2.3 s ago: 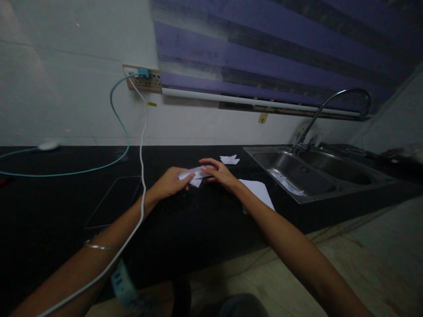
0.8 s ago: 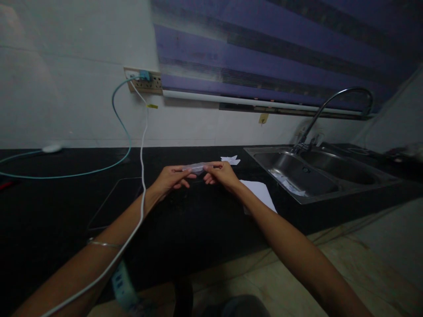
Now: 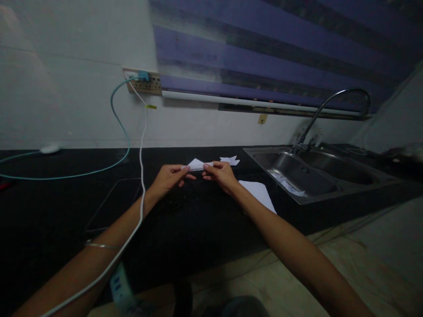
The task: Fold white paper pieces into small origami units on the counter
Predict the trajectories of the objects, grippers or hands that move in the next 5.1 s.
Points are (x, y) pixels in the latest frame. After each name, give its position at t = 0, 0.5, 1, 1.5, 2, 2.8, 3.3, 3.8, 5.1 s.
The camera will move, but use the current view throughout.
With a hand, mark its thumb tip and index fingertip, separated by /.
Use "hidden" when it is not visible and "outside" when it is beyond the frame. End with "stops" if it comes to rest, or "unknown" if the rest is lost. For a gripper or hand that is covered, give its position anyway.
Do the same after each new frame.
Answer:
folded white paper piece: (196, 166) (196, 164) (191, 163) (191, 163) (191, 160) (187, 161) (187, 171) (190, 167) (188, 160)
left hand: (192, 168)/(194, 171) (191, 167)/(190, 157) (197, 170)/(196, 176) (185, 159)/(195, 173) (174, 152)/(181, 167) (187, 162)/(185, 165) (187, 170)/(184, 170) (186, 167)/(185, 169) (194, 168)/(190, 172)
right hand: (203, 166)/(204, 167) (203, 166)/(205, 162) (199, 167)/(200, 166) (200, 165)/(199, 165) (202, 163)/(200, 161) (197, 170)/(194, 165) (197, 181)/(192, 176) (200, 177)/(197, 171) (196, 171)/(197, 171)

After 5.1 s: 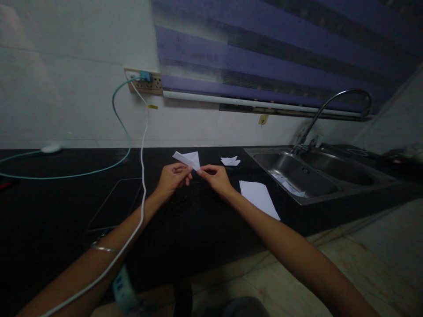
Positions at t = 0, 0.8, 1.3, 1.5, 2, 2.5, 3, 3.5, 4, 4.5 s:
folded white paper piece: (190, 160) (188, 173) (195, 181) (195, 183) (200, 191) (197, 184) (196, 184) (196, 185) (199, 184) (200, 184)
left hand: (195, 168)/(192, 173) (192, 165)/(195, 167) (199, 178)/(205, 177) (200, 179)/(205, 181) (201, 178)/(201, 186) (196, 171)/(194, 180) (197, 172)/(196, 180) (197, 173)/(196, 180) stops
right hand: (198, 171)/(198, 171) (204, 165)/(199, 167) (200, 171)/(199, 171) (200, 172)/(200, 174) (201, 178)/(200, 180) (204, 166)/(202, 167) (199, 171)/(194, 173) (199, 170)/(196, 174) stops

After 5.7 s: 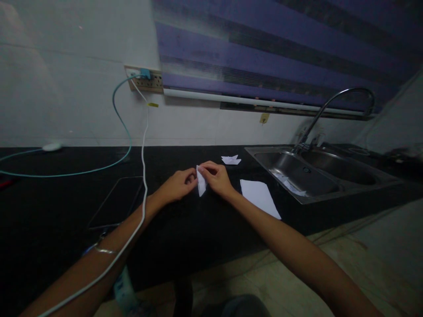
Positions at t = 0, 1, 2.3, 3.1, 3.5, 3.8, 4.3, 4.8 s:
folded white paper piece: (201, 181) (200, 172) (194, 180) (194, 176) (195, 176) (196, 177) (194, 178) (197, 168)
left hand: (200, 181)/(199, 181) (193, 173)/(192, 178) (200, 180)/(201, 187) (194, 168)/(193, 176) (195, 169)/(194, 178) (198, 172)/(196, 177) (195, 167)/(196, 180) (198, 171)/(194, 184)

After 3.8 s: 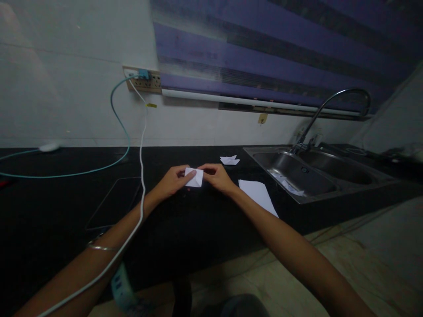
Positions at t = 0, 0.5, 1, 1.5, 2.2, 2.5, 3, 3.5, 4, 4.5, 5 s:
folded white paper piece: (194, 177) (193, 179) (196, 169) (196, 168) (197, 173) (194, 173) (196, 170) (194, 172) (194, 173) (194, 171) (197, 170)
left hand: (196, 172)/(194, 177) (194, 168)/(194, 180) (197, 171)/(192, 184) (197, 173)/(191, 185) (196, 176)/(198, 173) (193, 171)/(192, 177) (194, 168)/(194, 171) (195, 172)/(195, 170) (196, 178)/(193, 173) (193, 170)/(190, 172) (191, 170)/(191, 170)
right hand: (198, 175)/(195, 171) (197, 174)/(196, 175) (202, 165)/(201, 166) (199, 172)/(199, 167) (203, 168)/(201, 166) (199, 168)/(196, 169) (197, 172)/(195, 170) (196, 178)/(192, 174) (198, 176)/(195, 174) (200, 173)/(197, 170) (202, 169)/(201, 165)

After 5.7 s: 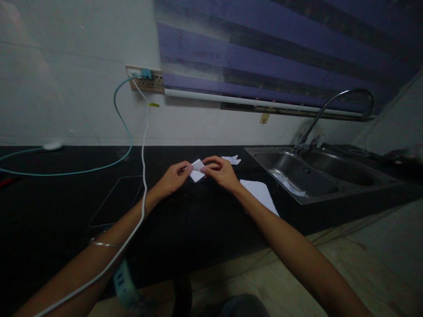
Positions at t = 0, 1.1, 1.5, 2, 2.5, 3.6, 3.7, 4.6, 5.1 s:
left hand: (194, 167)/(195, 173) (198, 171)/(199, 181) (194, 171)/(194, 184) (189, 164)/(190, 185) (193, 170)/(196, 173) (186, 158)/(197, 165) (193, 164)/(199, 176) (199, 173)/(197, 188) (194, 171)/(192, 187)
right hand: (201, 170)/(202, 163) (200, 171)/(200, 171) (202, 170)/(200, 173) (204, 167)/(201, 169) (204, 166)/(205, 161) (205, 170)/(200, 166) (204, 171)/(198, 168) (201, 171)/(201, 175) (198, 178)/(198, 174)

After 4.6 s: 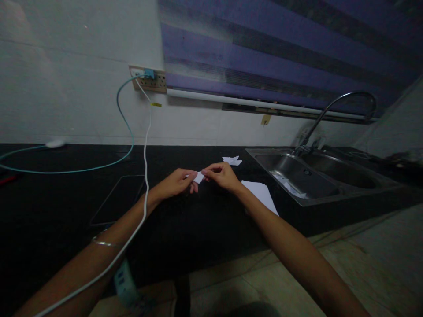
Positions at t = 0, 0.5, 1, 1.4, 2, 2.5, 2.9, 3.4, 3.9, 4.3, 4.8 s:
folded white paper piece: (198, 177) (200, 173) (202, 175) (202, 173) (204, 168) (204, 167) (202, 169) (200, 171) (200, 172) (199, 172) (198, 169)
left hand: (200, 173)/(198, 188) (195, 171)/(193, 187) (196, 176)/(192, 187) (196, 173)/(192, 186) (198, 171)/(204, 171) (199, 172)/(204, 165) (200, 175)/(205, 170) (201, 177)/(204, 174) (200, 178)/(204, 175) (198, 177)/(204, 167) (199, 174)/(202, 172)

